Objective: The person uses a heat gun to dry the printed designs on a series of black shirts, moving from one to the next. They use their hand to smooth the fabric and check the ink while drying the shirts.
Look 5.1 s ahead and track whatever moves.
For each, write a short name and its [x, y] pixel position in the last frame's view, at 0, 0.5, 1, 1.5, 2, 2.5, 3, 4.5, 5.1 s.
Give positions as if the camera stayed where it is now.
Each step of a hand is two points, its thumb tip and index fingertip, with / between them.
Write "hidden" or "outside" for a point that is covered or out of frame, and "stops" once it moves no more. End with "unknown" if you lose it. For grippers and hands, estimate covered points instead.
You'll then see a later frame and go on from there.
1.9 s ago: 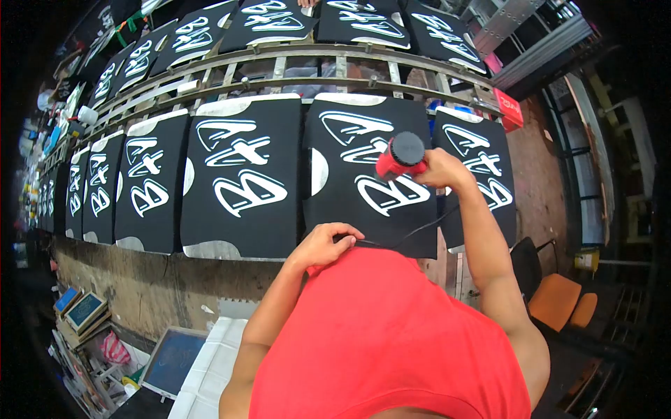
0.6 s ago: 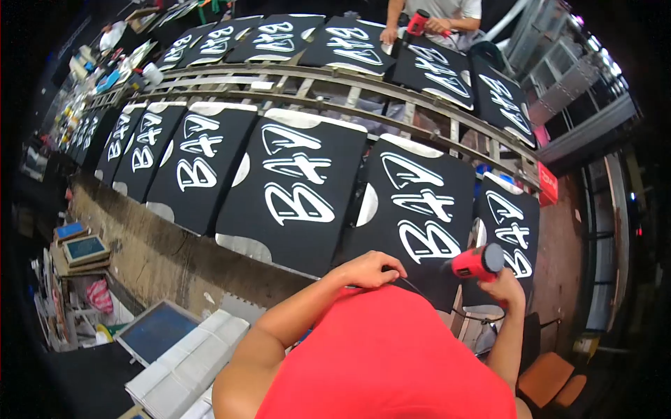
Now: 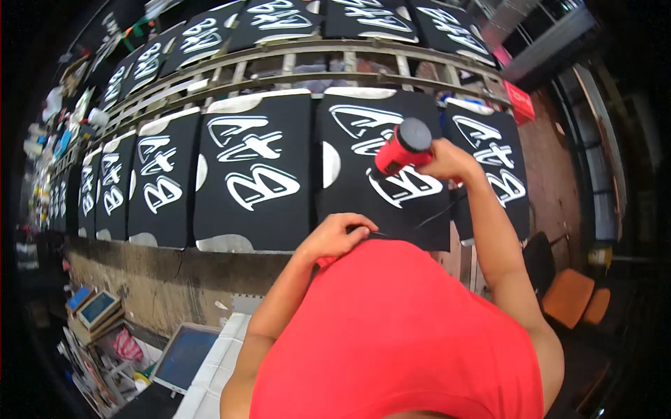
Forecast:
red heat gun: [405, 147] [467, 160] [460, 182] [422, 176] [520, 198] [586, 231] [565, 160] [503, 101] [489, 99]
left hand: [366, 228]/[375, 225] [374, 226]/[381, 225] [373, 228]/[381, 227] [380, 241]/[387, 239] [428, 282]/[424, 282] [517, 259]/[513, 254] [527, 212]/[526, 208] [531, 196]/[532, 192] [527, 195]/[528, 192]
right hand: [420, 169]/[422, 156] [475, 176]/[479, 167] [469, 200]/[471, 192] [440, 197]/[437, 185] [523, 218]/[521, 210] [580, 236]/[579, 239] [567, 172]/[568, 170] [512, 116]/[510, 109] [498, 113]/[492, 103]

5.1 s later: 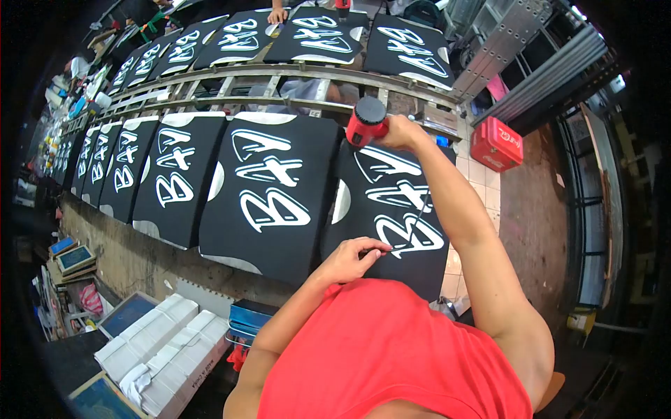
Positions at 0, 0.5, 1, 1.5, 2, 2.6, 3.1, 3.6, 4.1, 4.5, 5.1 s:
red heat gun: [366, 123] [413, 131] [445, 147] [433, 151] [407, 137] [373, 126] [375, 142] [402, 146] [439, 152] [447, 156] [406, 141]
left hand: [378, 250]/[387, 246] [384, 252]/[393, 248] [389, 256]/[398, 251] [389, 258]/[398, 252] [385, 256]/[394, 251] [379, 255]/[388, 250] [381, 257]/[390, 252] [385, 260]/[394, 256] [389, 259]/[398, 256] unknown
right hand: [372, 140]/[377, 129] [421, 147]/[426, 140] [453, 163]/[456, 156] [443, 166]/[446, 158] [417, 155]/[417, 144] [385, 143]/[386, 130] [389, 155]/[390, 145] [414, 163]/[415, 152] [449, 169]/[450, 159] [457, 170]/[459, 162] [416, 161]/[419, 152]

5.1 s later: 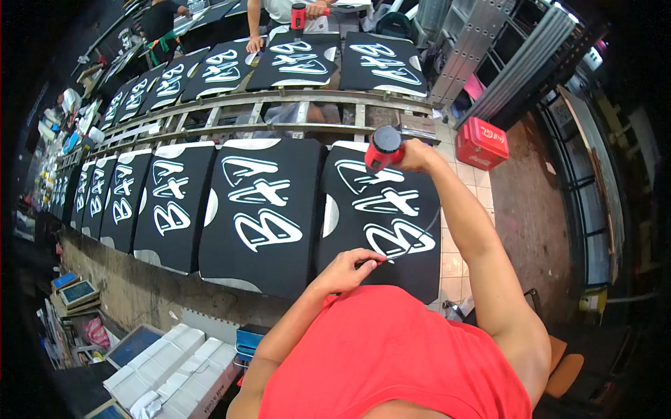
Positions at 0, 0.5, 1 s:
red heat gun: [383, 149] [374, 158] [421, 165]
right hand: [393, 166]/[396, 157] [388, 175]/[388, 165] [431, 184]/[433, 175]

